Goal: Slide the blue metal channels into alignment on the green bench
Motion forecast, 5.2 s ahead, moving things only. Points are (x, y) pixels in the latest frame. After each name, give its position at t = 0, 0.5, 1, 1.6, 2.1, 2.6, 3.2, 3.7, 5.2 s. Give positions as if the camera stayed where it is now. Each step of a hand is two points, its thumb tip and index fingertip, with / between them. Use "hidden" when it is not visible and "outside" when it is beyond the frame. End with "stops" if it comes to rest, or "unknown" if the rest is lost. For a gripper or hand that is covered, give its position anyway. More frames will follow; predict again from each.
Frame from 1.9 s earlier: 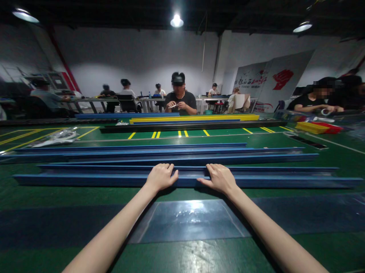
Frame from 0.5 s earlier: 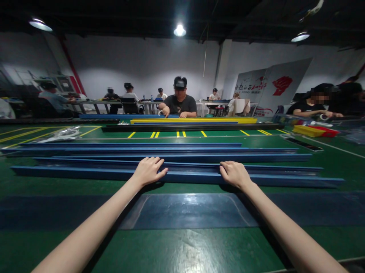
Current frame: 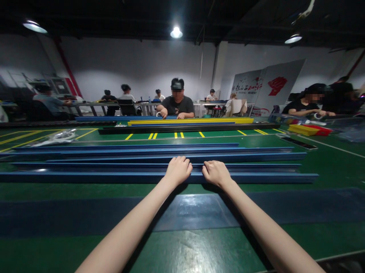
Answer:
long blue metal channel: (157, 174) (144, 173) (132, 174) (132, 174) (128, 174) stops
left hand: (191, 164)/(188, 165) (180, 164)/(177, 168) (165, 164)/(164, 167) (185, 164)/(184, 165) (176, 165)/(174, 166) (163, 164)/(164, 164) (184, 163)/(180, 165) (189, 166)/(187, 164) (190, 167)/(187, 165)
right hand: (204, 166)/(206, 170) (190, 167)/(194, 168) (212, 165)/(215, 167) (205, 165)/(208, 168) (186, 167)/(192, 167) (211, 164)/(214, 165) (211, 163)/(213, 166) (211, 165)/(212, 164) (211, 167)/(214, 167)

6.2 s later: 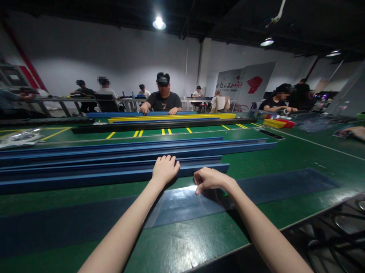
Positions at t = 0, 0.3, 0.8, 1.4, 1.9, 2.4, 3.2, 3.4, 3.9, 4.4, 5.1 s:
clear plastic film strip: (169, 206) (171, 202) (173, 183) (176, 166) (171, 167) (166, 168) (160, 164) stops
left hand: (178, 162)/(175, 160) (178, 162)/(175, 160) (177, 162)/(175, 159) (194, 173)/(191, 155) (187, 176)/(193, 161) (186, 177)/(193, 163) (187, 173)/(183, 159) (188, 174)/(182, 158) (193, 173)/(187, 160) unknown
right hand: (196, 195)/(198, 186) (196, 192)/(197, 187) (194, 174)/(196, 175) (206, 153)/(207, 156) (210, 154)/(214, 155) (197, 161)/(195, 155) (210, 160)/(211, 155) (211, 158)/(211, 154) (203, 157)/(203, 159) (212, 154)/(217, 161) (196, 162)/(197, 160)

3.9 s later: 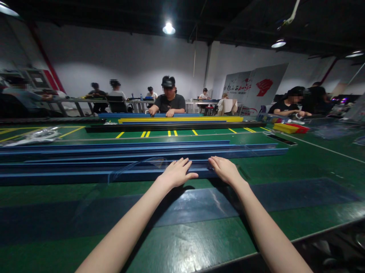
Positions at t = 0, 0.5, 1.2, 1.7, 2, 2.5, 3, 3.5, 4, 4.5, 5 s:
clear plastic film strip: (165, 165) (164, 165) (164, 166) (161, 166) (160, 167) (159, 168) (157, 167) stops
right hand: (209, 160)/(208, 162) (218, 157)/(223, 165) (201, 164)/(202, 162) (213, 157)/(216, 164) (210, 158)/(214, 166) (207, 160)/(208, 164) (212, 157)/(216, 165) (206, 161)/(209, 167) (212, 157)/(216, 165) (204, 165)/(204, 165) (217, 163)/(214, 163)

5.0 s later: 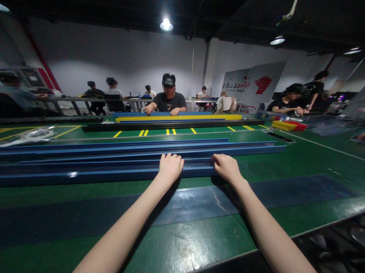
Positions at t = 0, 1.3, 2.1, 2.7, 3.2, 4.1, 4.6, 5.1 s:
left hand: (184, 160)/(179, 163) (187, 164)/(191, 160) (176, 161)/(179, 161) (182, 164)/(187, 161) (176, 163)/(178, 162) (191, 167)/(190, 166) (202, 175)/(199, 170) (209, 190)/(210, 188)
right hand: (216, 161)/(213, 161) (209, 164)/(205, 164) (213, 163)/(208, 162) (209, 165)/(202, 163) (213, 163)/(208, 161) (219, 158)/(210, 155) (239, 158)/(234, 158) (237, 163)/(234, 162)

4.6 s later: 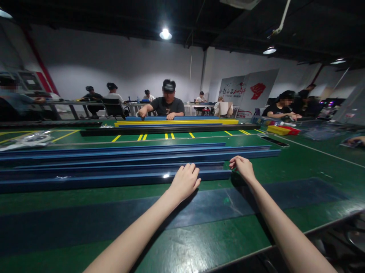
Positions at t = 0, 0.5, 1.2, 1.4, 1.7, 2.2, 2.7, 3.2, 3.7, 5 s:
long blue metal channel: (115, 177) (120, 177) (127, 179) stops
left hand: (200, 179)/(197, 174) (207, 194)/(208, 192) (208, 193)/(211, 188) (206, 192)/(211, 184) (203, 188)/(208, 178) (201, 188)/(204, 176) (201, 187)/(204, 176) (201, 187)/(204, 176) (197, 181)/(202, 175) (197, 182)/(200, 179)
right hand: (236, 162)/(231, 162) (234, 167)/(231, 166) (235, 167)/(230, 166) (235, 167)/(230, 166) (236, 169)/(230, 167) (236, 170)/(232, 169) (231, 167)/(230, 169) (226, 168)/(230, 173) (225, 167)/(228, 171) (225, 171)/(228, 174)

